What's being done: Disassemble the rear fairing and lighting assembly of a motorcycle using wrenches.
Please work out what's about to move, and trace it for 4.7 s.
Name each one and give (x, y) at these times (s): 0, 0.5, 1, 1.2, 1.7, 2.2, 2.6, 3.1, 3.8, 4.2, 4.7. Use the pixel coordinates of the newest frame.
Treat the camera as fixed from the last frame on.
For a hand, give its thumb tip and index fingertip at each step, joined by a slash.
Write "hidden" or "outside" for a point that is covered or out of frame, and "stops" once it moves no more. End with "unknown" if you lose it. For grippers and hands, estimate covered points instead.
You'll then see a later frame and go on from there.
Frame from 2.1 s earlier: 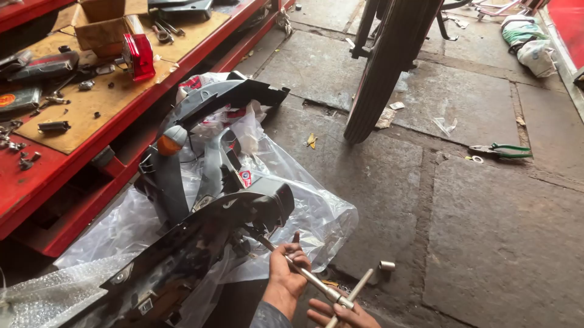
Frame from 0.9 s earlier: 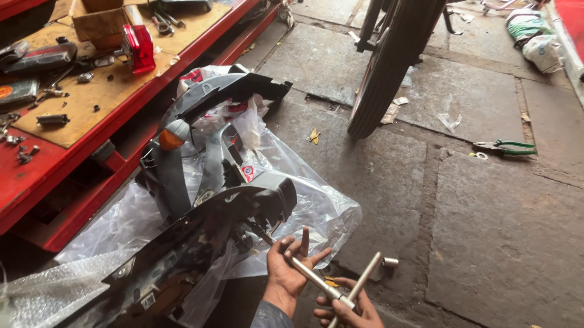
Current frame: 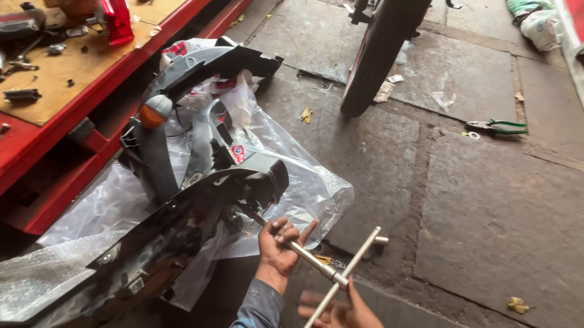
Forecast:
steel T-handle socket wrench: (313, 261) (307, 255) (309, 248) (309, 251) (305, 248) (295, 258) (300, 256) (306, 258) (320, 257) (321, 250) (300, 239)
black plastic rear fender: (196, 210) (196, 210) (196, 210) (196, 210) (196, 210) (196, 210) (188, 205) (191, 199) (188, 201) (181, 196) (186, 185)
left hand: (278, 217)/(275, 226) (276, 213)/(273, 220) (268, 208)/(266, 216) (267, 211)/(265, 219) (264, 213)/(264, 213) (260, 210)/(266, 212) (242, 203)/(242, 207) (240, 198)/(240, 200) (236, 196)/(240, 200) (260, 219)/(257, 224) (208, 189)/(195, 155)

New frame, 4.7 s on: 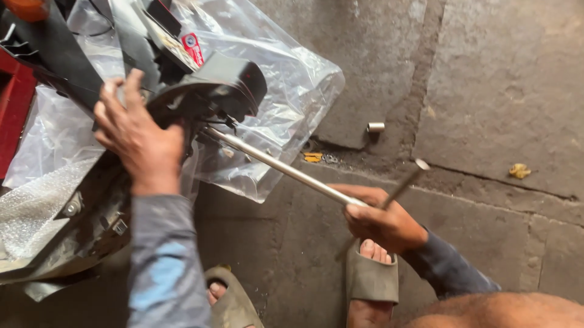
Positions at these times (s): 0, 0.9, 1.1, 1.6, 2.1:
steel T-handle socket wrench: (306, 179) (269, 149) (269, 147) (270, 137) (273, 153)
black plastic rear fender: (155, 118) (162, 106) (163, 103) (165, 103) (165, 111)
left hand: (180, 124)/(147, 80) (174, 97)/(146, 62) (173, 98)/(146, 62) (174, 110)/(151, 61) (169, 115)/(144, 65)
right hand: (353, 211)/(329, 191) (304, 181)/(281, 159) (306, 178)/(283, 158) (313, 163)/(285, 152) (320, 181)/(303, 153)

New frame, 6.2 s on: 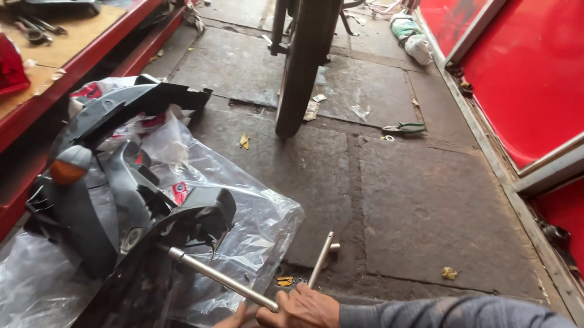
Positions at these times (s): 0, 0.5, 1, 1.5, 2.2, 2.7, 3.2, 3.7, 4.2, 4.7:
steel T-handle socket wrench: (239, 288) (221, 263) (208, 267) (204, 258) (206, 252) (217, 258) (215, 252) (221, 261) (223, 258) (228, 247)
right hand: (279, 315)/(275, 309) (298, 291)/(284, 289) (270, 306)/(270, 292) (281, 296)/(275, 280) (285, 299)/(289, 265) (301, 300)/(295, 299) (270, 296)/(258, 277) unknown

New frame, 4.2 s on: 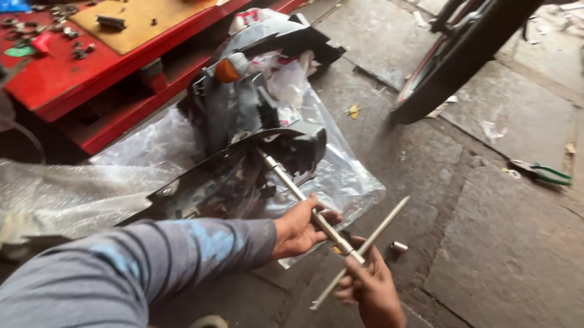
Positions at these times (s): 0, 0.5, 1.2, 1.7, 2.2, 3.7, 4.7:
steel T-handle socket wrench: (312, 209) (319, 201) (329, 229) (342, 231) (327, 250) (334, 265) (334, 265)
black plastic rear fender: (237, 162) (237, 162) (237, 162) (246, 167) (254, 168) (300, 200) (299, 200)
left hand: (314, 195)/(326, 208) (315, 186)/(324, 201) (323, 215)/(337, 232) (230, 145)/(236, 141) (250, 167)/(254, 164) (291, 198)/(303, 190) (288, 193)/(301, 188)
right hand: (352, 261)/(352, 244) (356, 314)/(349, 304) (352, 277)/(357, 245) (396, 255)/(373, 246) (372, 265)/(351, 260) (319, 216)/(324, 216) (316, 212)/(316, 208)

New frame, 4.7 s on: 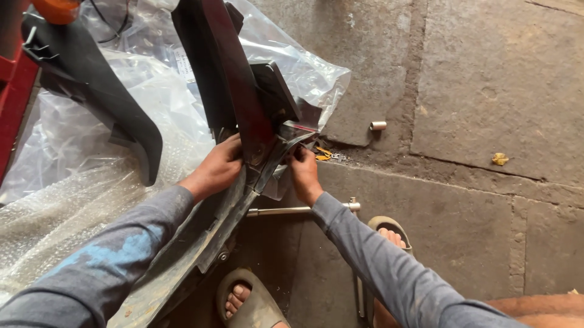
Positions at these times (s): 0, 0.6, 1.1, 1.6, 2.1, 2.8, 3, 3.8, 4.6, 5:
black plastic rear fender: (258, 164) (232, 154) (248, 153) (258, 157) (256, 157) (257, 162) (256, 159) (254, 158) (252, 166) (250, 152)
small metal mounting bracket: hidden hidden hidden hidden hidden hidden hidden (219, 123) (210, 149) (218, 146)
left hand: (245, 155)/(258, 141) (234, 140)/(237, 136) (236, 138)/(234, 131) (244, 142)/(248, 136) (248, 143)/(254, 139) (253, 144)/(256, 137) (255, 145)/(257, 137) (210, 104)/(218, 99) (188, 124)/(205, 124) (214, 153)/(212, 138)
right hand: (287, 154)/(286, 149) (260, 146)/(261, 136) (275, 154)/(277, 145) (280, 156)/(281, 144) (280, 156)/(279, 146) (280, 156)/(281, 146) (279, 153)/(283, 140) (280, 157)/(282, 148) (288, 171)/(288, 160) (328, 145)/(332, 140)

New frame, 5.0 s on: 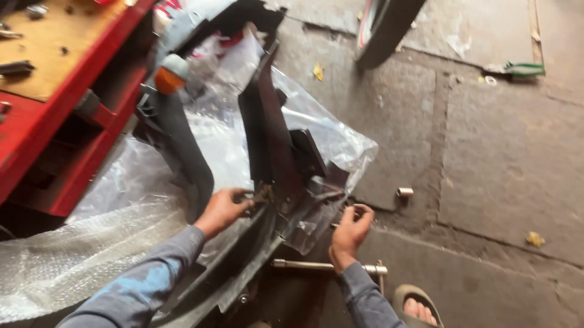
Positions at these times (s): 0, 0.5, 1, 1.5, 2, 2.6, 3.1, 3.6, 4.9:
black plastic rear fender: (281, 205) (275, 212) (278, 204) (278, 212) (283, 214) (287, 217) (285, 214) (287, 210) (315, 182)
small metal mounting bracket: (255, 197) (252, 207) (258, 199) (257, 196) (253, 207) (259, 209) (262, 198) (255, 197) hidden
left hand: (251, 202)/(251, 190) (247, 216)/(247, 214) (257, 212)/(260, 216) (236, 207)/(234, 206) (254, 236)/(253, 237) (263, 219)/(257, 204) (258, 203)/(261, 189) (246, 215)/(260, 206) (269, 227)/(271, 219)
right hand: (349, 207)/(353, 203) (321, 179)/(331, 160) (315, 177)/(318, 164) (320, 176)/(316, 168) (325, 177)/(318, 172) (323, 176)/(316, 173) (325, 177)/(318, 173) (332, 181)/(323, 175) (295, 236)/(287, 223)

